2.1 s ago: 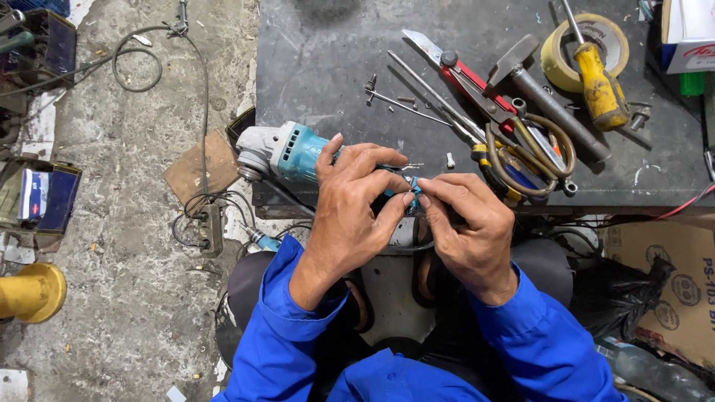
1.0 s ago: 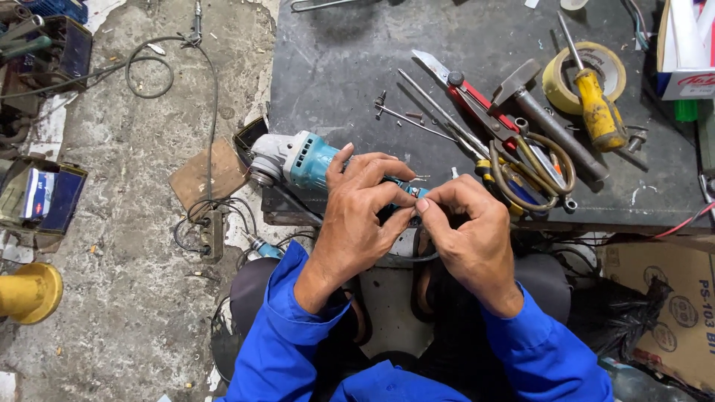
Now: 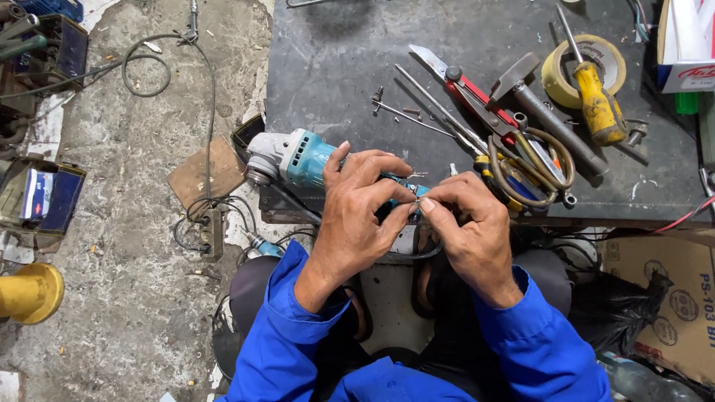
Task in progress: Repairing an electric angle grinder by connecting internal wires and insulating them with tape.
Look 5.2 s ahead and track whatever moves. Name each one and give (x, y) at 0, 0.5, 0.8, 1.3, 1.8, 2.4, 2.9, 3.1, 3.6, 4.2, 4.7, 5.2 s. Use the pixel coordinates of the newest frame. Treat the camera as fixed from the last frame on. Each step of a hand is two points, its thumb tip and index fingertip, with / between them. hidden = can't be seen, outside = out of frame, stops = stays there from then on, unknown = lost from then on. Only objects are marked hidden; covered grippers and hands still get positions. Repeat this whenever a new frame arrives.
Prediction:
right hand: (425, 202)/(424, 206) (427, 199)/(424, 203) (435, 195)/(429, 200) (430, 191)/(428, 198) (433, 198)/(429, 186) (430, 201)/(427, 190) (429, 205)/(427, 193) (431, 204)/(427, 195) (431, 209)/(424, 202) (423, 190)/(423, 185) (426, 203)/(425, 172) (422, 200)/(418, 159)

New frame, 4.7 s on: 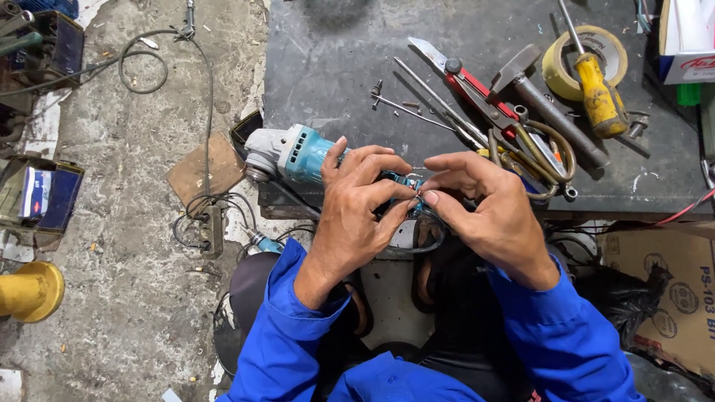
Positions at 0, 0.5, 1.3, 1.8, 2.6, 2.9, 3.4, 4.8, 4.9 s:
left hand: (418, 198)/(414, 199) (419, 198)/(413, 199) (416, 198)/(408, 201) (416, 196)/(411, 198) (411, 193)/(407, 201) (411, 195)/(407, 201) (408, 197)/(409, 164) (407, 195)/(408, 192) (406, 194)/(409, 192)
right hand: (426, 197)/(425, 166) (422, 194)/(417, 153) (424, 177)/(419, 179) (427, 179)/(415, 186) (424, 187)/(419, 186) (426, 183)/(419, 184) (424, 182)/(419, 182) (418, 183)/(425, 196) (417, 182)/(425, 194)

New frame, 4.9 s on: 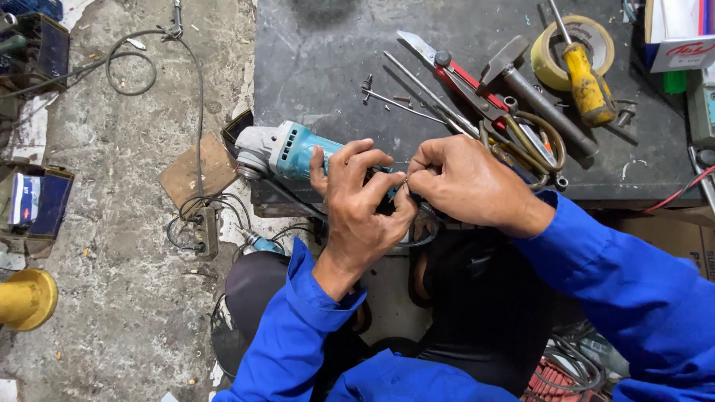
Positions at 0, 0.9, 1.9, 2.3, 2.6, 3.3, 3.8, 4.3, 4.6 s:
right hand: (410, 174)/(418, 186) (423, 186)/(411, 175) (418, 174)/(416, 177) (414, 172)/(411, 177) (415, 171)/(410, 181) (411, 174)/(415, 180) stops

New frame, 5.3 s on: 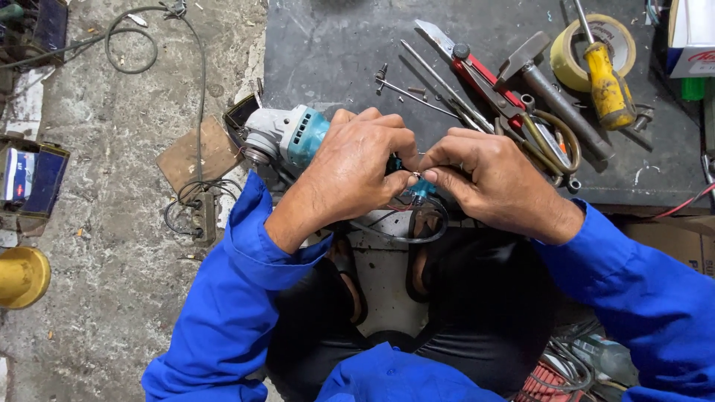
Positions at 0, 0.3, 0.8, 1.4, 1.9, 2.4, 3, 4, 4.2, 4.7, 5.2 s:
right hand: (423, 170)/(424, 172) (423, 168)/(423, 169) (421, 172)/(424, 173) (431, 167)/(435, 184) (441, 164)/(432, 164) (428, 170)/(430, 170) (422, 172)/(437, 184) (427, 183)/(418, 176) (431, 175)/(421, 171) (425, 174)/(423, 172) (423, 174)/(430, 169)

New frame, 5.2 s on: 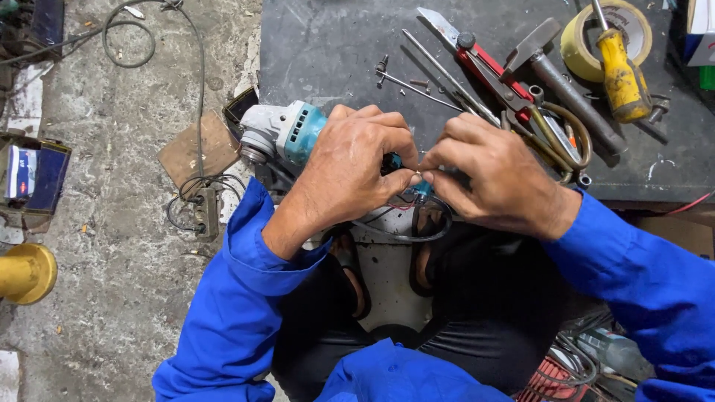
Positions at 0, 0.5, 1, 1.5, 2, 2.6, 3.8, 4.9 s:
right hand: (425, 174)/(431, 168) (442, 154)/(445, 159) (436, 169)/(438, 170) (439, 173)/(432, 169) (431, 175)/(433, 171) (442, 147)/(435, 161) (430, 175)/(437, 188) (428, 166)/(451, 179)

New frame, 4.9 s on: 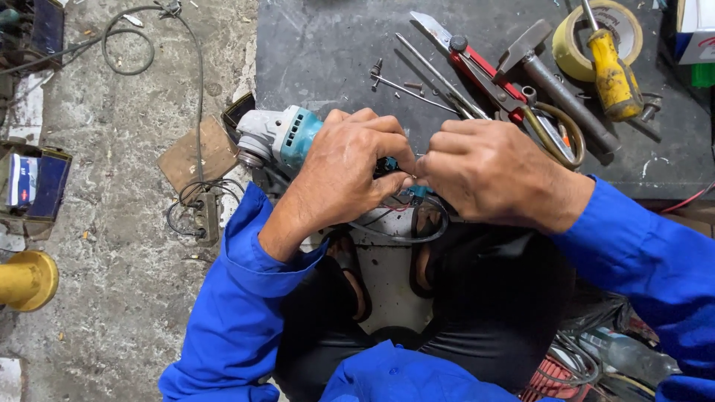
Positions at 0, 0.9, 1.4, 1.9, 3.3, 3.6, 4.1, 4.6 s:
right hand: (422, 167)/(445, 179) (417, 174)/(423, 175) (420, 177)/(425, 174) (422, 177)/(429, 180) (422, 180)/(432, 175) (423, 167)/(435, 177) (421, 172)/(429, 173) (423, 178)/(434, 177)

